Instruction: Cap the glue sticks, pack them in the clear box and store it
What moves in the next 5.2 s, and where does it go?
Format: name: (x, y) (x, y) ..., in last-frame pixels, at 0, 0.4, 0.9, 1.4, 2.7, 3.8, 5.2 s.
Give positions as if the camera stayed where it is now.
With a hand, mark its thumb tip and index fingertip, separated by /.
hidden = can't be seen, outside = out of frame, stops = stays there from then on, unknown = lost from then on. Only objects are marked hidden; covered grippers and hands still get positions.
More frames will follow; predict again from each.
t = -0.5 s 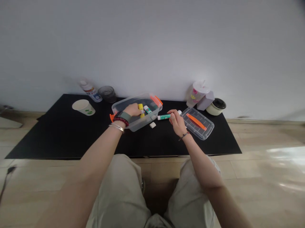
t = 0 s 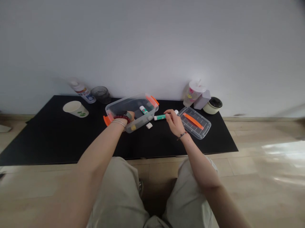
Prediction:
yellow glue stick: (133, 126) (129, 126) (121, 125) stops
green and white glue stick: (181, 128) (181, 128) (173, 122) (164, 129) (157, 128) (158, 132) (157, 133)
white glue stick cap: (149, 125) (149, 125) (149, 125) (149, 125) (161, 117) hidden (162, 126)
right hand: (166, 115)/(164, 115) (172, 112)/(171, 113) (173, 122)/(174, 119) (162, 131)/(162, 127) (162, 116)/(160, 116) (159, 121)/(159, 127) (161, 119)/(161, 126)

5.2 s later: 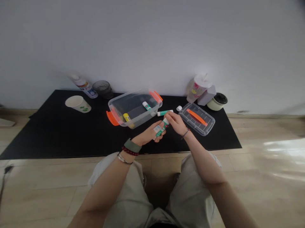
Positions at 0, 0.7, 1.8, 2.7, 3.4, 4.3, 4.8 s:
green and white glue stick: (162, 129) (138, 101) (143, 109) hidden (144, 109) stops
green and white glue stick: (164, 113) (164, 113) (164, 113) (165, 113) (162, 125) stops
white glue stick cap: (166, 122) (134, 88) (142, 106) hidden (142, 105) stops
white glue stick cap: (179, 108) (179, 108) (179, 108) (179, 108) (179, 108) (176, 112) (168, 112)
left hand: (166, 124)/(165, 129) (142, 99)/(140, 99) (145, 113)/(144, 112) (150, 105)/(151, 103) (162, 129)/(162, 120) (168, 124)/(165, 127) (166, 120)/(168, 125)
right hand: (165, 115)/(165, 122) (177, 110)/(171, 116) (169, 112)/(170, 118) (169, 113)/(166, 110) (162, 127)/(160, 123) (174, 112)/(176, 110) (171, 107)/(166, 112)

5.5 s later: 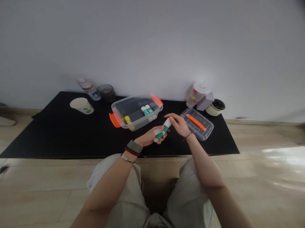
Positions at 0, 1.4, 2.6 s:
right hand: (170, 117)/(165, 119) (167, 117)/(166, 125) (166, 120)/(166, 126)

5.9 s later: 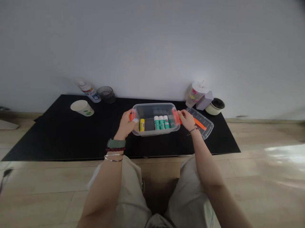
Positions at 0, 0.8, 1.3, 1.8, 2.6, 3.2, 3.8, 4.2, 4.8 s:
clear box with orange latches: (155, 120) (159, 121) (161, 122) (161, 122) (163, 123) stops
clear lid with orange handle: (199, 124) (196, 122) (202, 119) (205, 109) (174, 110) (162, 117) stops
yellow glue stick: (142, 125) (145, 126) (147, 127) (147, 127) (149, 126) stops
green and white glue stick: (166, 123) (170, 125) (172, 126) (171, 126) (173, 127) hidden hidden hidden (173, 125)
green and white glue stick: (162, 124) (165, 125) (167, 126) (166, 126) (167, 127) hidden hidden hidden (168, 125)
green and white glue stick: (157, 124) (160, 125) (162, 126) stops
white glue stick cap: (161, 118) (164, 120) (167, 121) (167, 121) (167, 121) hidden hidden hidden hidden
white glue stick cap: (156, 118) (159, 120) (162, 121) (162, 120) (162, 121) hidden hidden hidden hidden
right hand: (178, 111)/(179, 117) (195, 124)/(197, 120) (201, 121)/(205, 119) (198, 113)/(200, 103) (177, 115)/(178, 110) (165, 120)/(165, 115) (161, 119)/(163, 114) (159, 116)/(161, 106) (186, 112)/(186, 110)

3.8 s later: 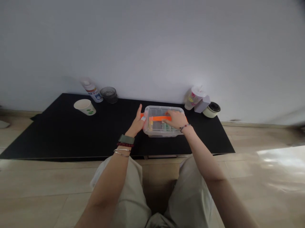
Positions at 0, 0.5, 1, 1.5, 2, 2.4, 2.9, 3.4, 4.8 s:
white cabinet drawer: hidden hidden hidden hidden hidden hidden (183, 157) (189, 158) (188, 169)
right hand: (163, 119)/(164, 115) (161, 117)/(162, 107) (185, 114)/(185, 112) (182, 117)/(184, 113) (182, 118)/(182, 113) (182, 118)/(182, 113) (182, 117)/(182, 113) (176, 146)/(175, 153) (173, 168)/(174, 166)

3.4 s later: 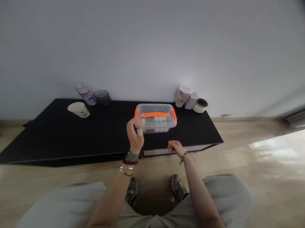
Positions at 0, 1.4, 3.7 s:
clear box with orange latches: (155, 120) (155, 120) (186, 165)
clear lid with orange handle: (155, 115) (155, 115) (187, 160)
white cabinet drawer: (180, 150) (179, 160) (188, 188)
left hand: (138, 125)/(138, 118) (162, 164)/(165, 159) (164, 200)/(166, 190)
right hand: (168, 141)/(168, 147) (166, 160)/(167, 159) (188, 165)/(184, 160)

